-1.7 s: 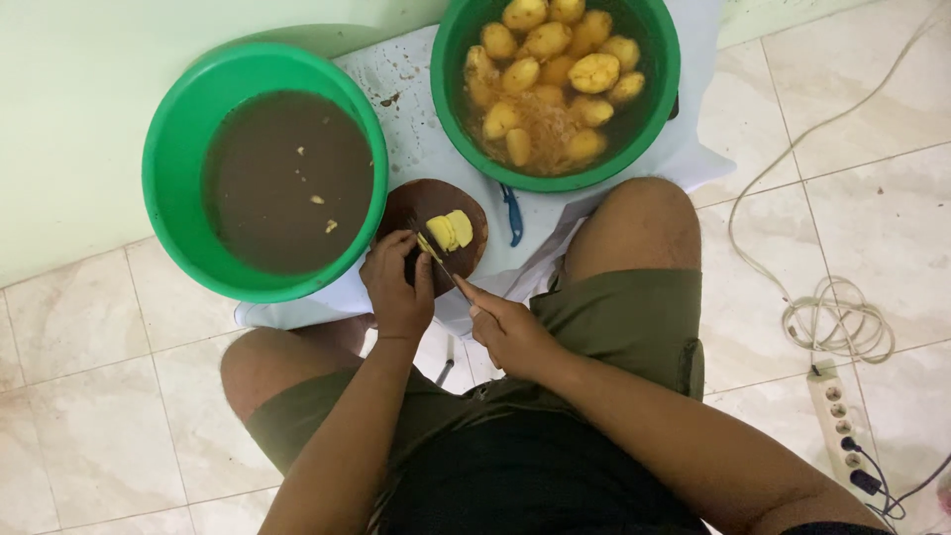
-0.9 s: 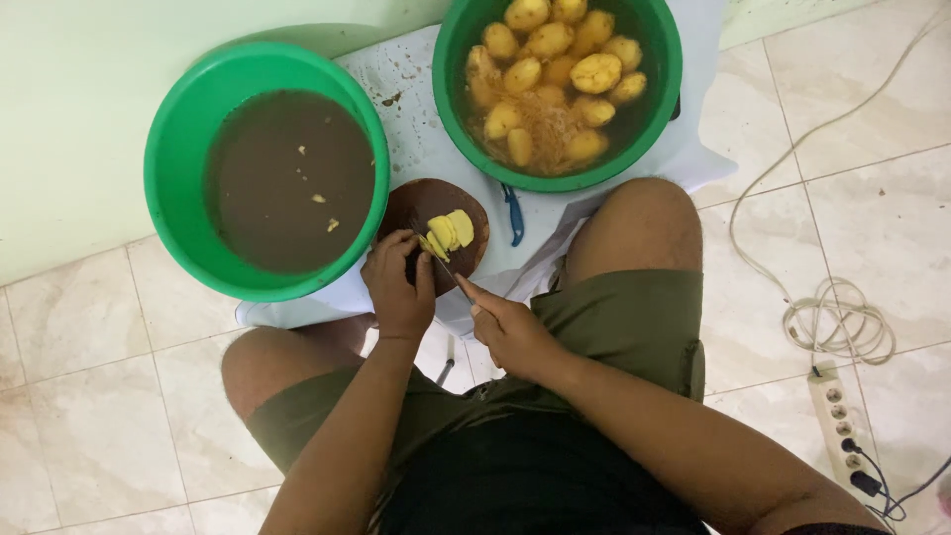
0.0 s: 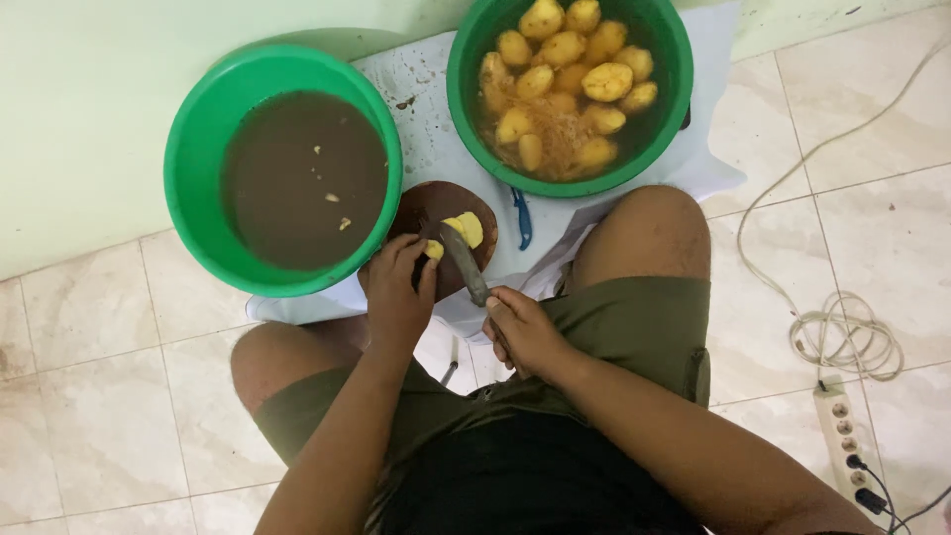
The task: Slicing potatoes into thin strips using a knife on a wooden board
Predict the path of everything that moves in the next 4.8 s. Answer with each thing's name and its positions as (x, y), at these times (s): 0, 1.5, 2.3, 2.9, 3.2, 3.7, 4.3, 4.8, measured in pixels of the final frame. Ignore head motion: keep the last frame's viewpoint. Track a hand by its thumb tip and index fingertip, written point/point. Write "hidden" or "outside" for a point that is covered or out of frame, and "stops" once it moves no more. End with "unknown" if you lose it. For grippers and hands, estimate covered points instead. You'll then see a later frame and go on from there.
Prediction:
wooden-handled kitchen knife: (475, 285) (475, 280) (471, 284) (472, 283) (460, 292) (451, 285) stops
left hand: (434, 261)/(427, 244) (423, 267)/(433, 259) (429, 276)/(420, 261) (434, 274)/(418, 258) (419, 274)/(415, 250) (431, 270)/(416, 259) (428, 267)/(418, 260) (426, 263)/(416, 256)
right hand: (497, 302)/(479, 302) (496, 297)/(484, 315) (490, 307)/(474, 283) (491, 305)/(473, 275) (482, 325)/(464, 275) (481, 326)/(453, 289) stops

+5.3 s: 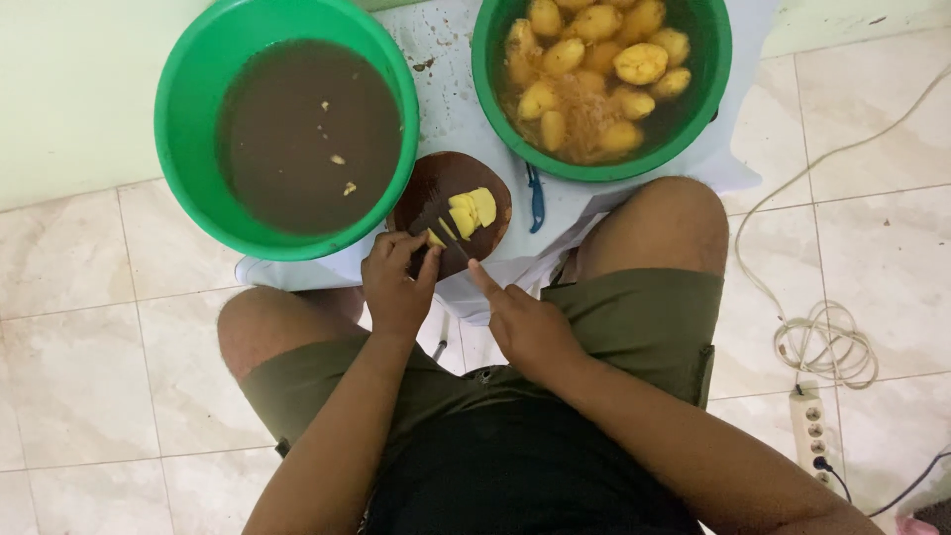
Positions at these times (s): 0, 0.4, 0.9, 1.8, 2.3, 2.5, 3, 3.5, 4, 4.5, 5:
wooden-handled kitchen knife: (470, 263) (464, 270) (462, 265) (466, 273) (461, 275) (463, 272) (468, 267) (467, 275) (470, 268) (464, 269) (506, 264)
left hand: (437, 246)/(428, 239) (435, 246)/(427, 242) (433, 250)/(423, 243) (435, 249)/(430, 241) (431, 251)/(425, 246) (430, 251)/(424, 246) (436, 249)/(427, 240) (438, 248)/(430, 243) (437, 248)/(432, 241) (440, 249)/(430, 241) (457, 237)/(447, 220)
right hand: (500, 309)/(474, 265) (492, 315)/(468, 274) (490, 313)/(465, 265) (496, 318)/(471, 276) (494, 321)/(467, 279) (493, 319)/(469, 273) (495, 315)/(471, 267) (495, 320)/(471, 277) (497, 315)/(474, 270) (492, 320)/(470, 273) (523, 302)/(507, 247)

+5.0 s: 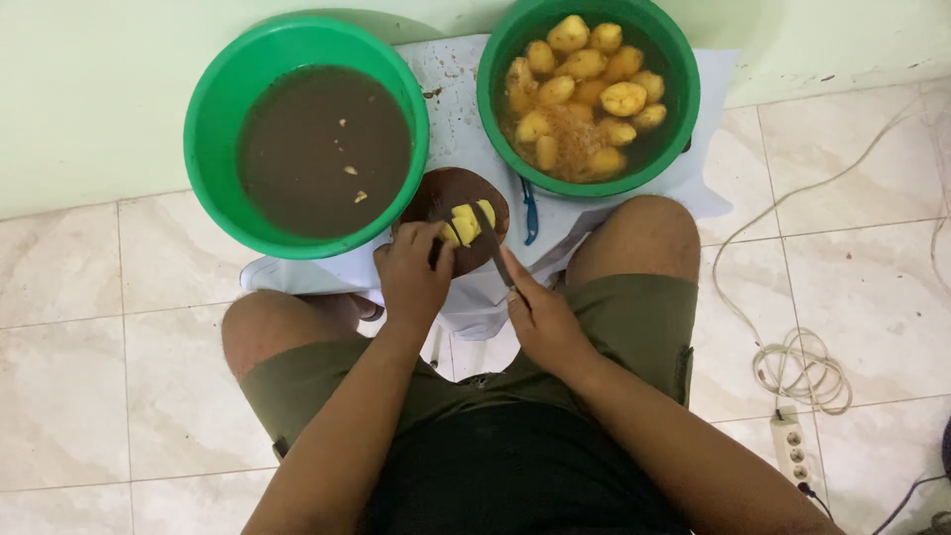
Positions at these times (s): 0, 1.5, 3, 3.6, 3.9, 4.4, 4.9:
wooden-handled kitchen knife: (501, 263) (477, 266) (467, 264) stops
left hand: (455, 242)/(446, 225) (431, 270)/(419, 251) (443, 254)/(429, 236) (440, 256)/(426, 241) stops
right hand: (516, 298)/(502, 248) (503, 306)/(478, 263) (491, 306)/(472, 266) (493, 306)/(466, 266) (487, 304)/(467, 262) (484, 309)/(465, 278) (485, 306)/(464, 261)

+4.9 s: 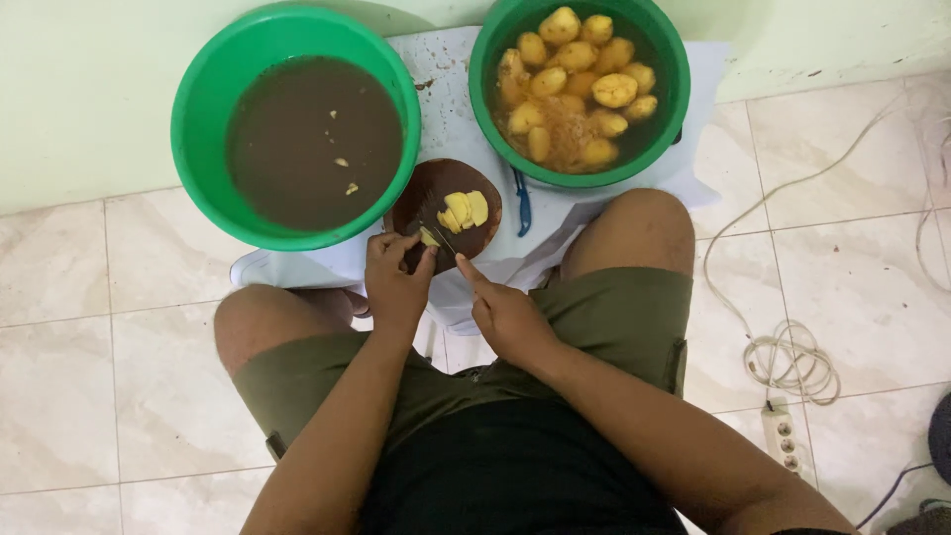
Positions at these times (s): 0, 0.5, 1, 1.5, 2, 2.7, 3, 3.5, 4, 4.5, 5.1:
wooden-handled kitchen knife: (458, 257) (455, 255) (444, 258) (435, 256) (425, 257) (430, 251) (453, 255) (432, 251) (432, 251) (432, 251) (441, 261)
thin yellow potato slice: (428, 238) (429, 236) (426, 229) (422, 230) (418, 225) (425, 217) (427, 216) hidden hidden hidden hidden
left hand: (431, 249)/(418, 237) (431, 246)/(419, 237) (428, 241)/(415, 232) (420, 239)/(412, 230) (418, 236)/(411, 228) (421, 226)/(418, 219) (426, 222)/(418, 210) (457, 243)/(443, 218) (459, 244)/(451, 222) (451, 240)/(441, 217) (441, 239)/(445, 210)
right hand: (480, 299)/(459, 255) (486, 292)/(461, 252) (481, 298)/(455, 257) (481, 299)/(450, 254) (466, 296)/(443, 254) (473, 284)/(448, 244) (481, 284)/(466, 235) (536, 240)/(526, 207) (692, 127)/(703, 104) (688, 153)/(687, 145) (466, 284)/(484, 244)

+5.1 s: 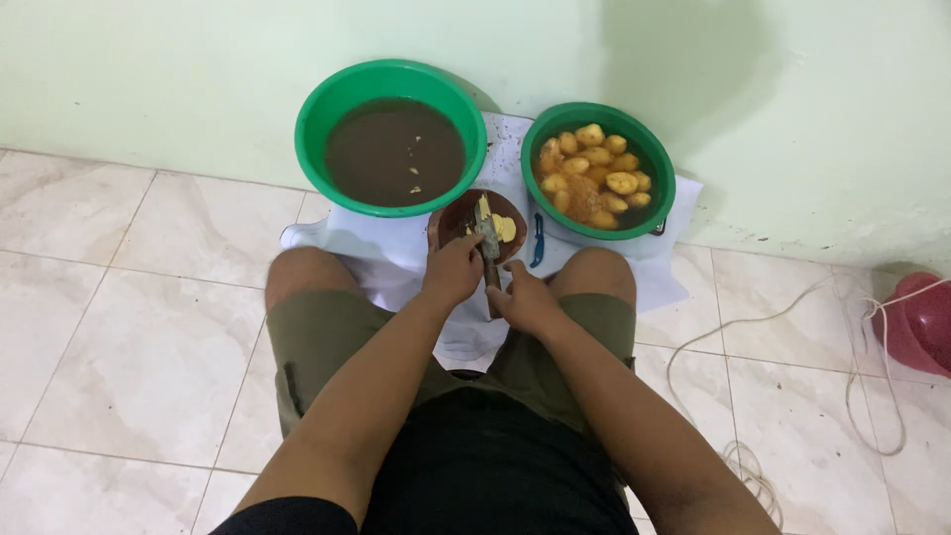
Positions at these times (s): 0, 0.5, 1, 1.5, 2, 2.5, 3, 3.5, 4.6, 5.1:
wooden-handled kitchen knife: (490, 256) (495, 249) (510, 236) (518, 230) (487, 248) (488, 249) (470, 230) (468, 236) stops
thin yellow potato slice: hidden hidden hidden hidden (435, 230) (454, 237) (462, 236) stops
left hand: (476, 256)/(481, 238) (472, 273)/(480, 252) (497, 239)/(493, 217) (484, 233)/(483, 230) (438, 232)/(433, 231) (447, 239)/(444, 239) (460, 243)/(454, 229) (460, 248)/(455, 231) stops
right hand: (490, 292)/(506, 270) (506, 275)/(504, 260) (534, 268)/(519, 267) (537, 257)/(523, 255) (509, 279)/(500, 283) (508, 285)/(508, 283) (499, 283)/(481, 255) (489, 296)/(476, 257) stops

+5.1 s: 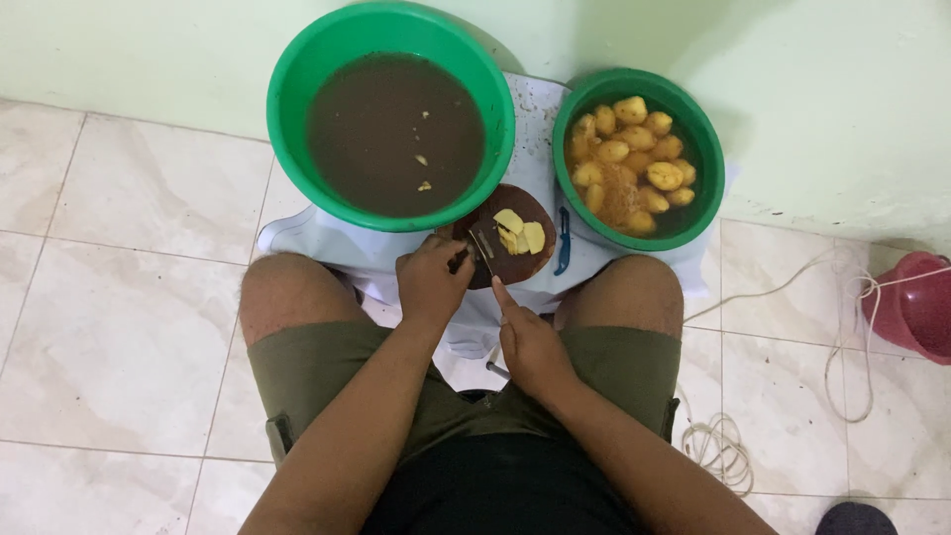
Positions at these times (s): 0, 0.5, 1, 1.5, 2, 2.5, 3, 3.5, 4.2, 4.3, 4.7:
wooden-handled kitchen knife: (495, 279) (497, 285) (490, 283) (511, 301) (536, 297) (544, 323) (545, 321) (535, 310) (537, 287) (528, 289) (497, 289)
thin yellow potato slice: (475, 247) (471, 251) (478, 247) (483, 241) (505, 250) hidden hidden hidden hidden hidden hidden
broad oval potato slice: (508, 220) (508, 220) (508, 220) (508, 220) (508, 220) (508, 220) hidden hidden (469, 256) (468, 252) (462, 240)
left hand: (468, 257)/(465, 249) (466, 254)/(463, 245) (463, 255)/(463, 248) (476, 250)/(469, 250) (475, 265)/(486, 245) (504, 251)/(500, 243) (509, 227)/(509, 216) (501, 210)/(508, 198) (463, 254)/(456, 269) (458, 258)/(453, 249) (466, 260)/(449, 237)
right hand: (505, 324)/(491, 281) (511, 325)/(494, 283) (507, 325)/(489, 283) (537, 330)/(520, 289) (544, 329)/(545, 281) (560, 375)/(563, 321) (556, 370)/(561, 325) (552, 368)/(557, 321) (551, 326)/(547, 283) (541, 317)/(533, 271) (516, 324)/(504, 276)

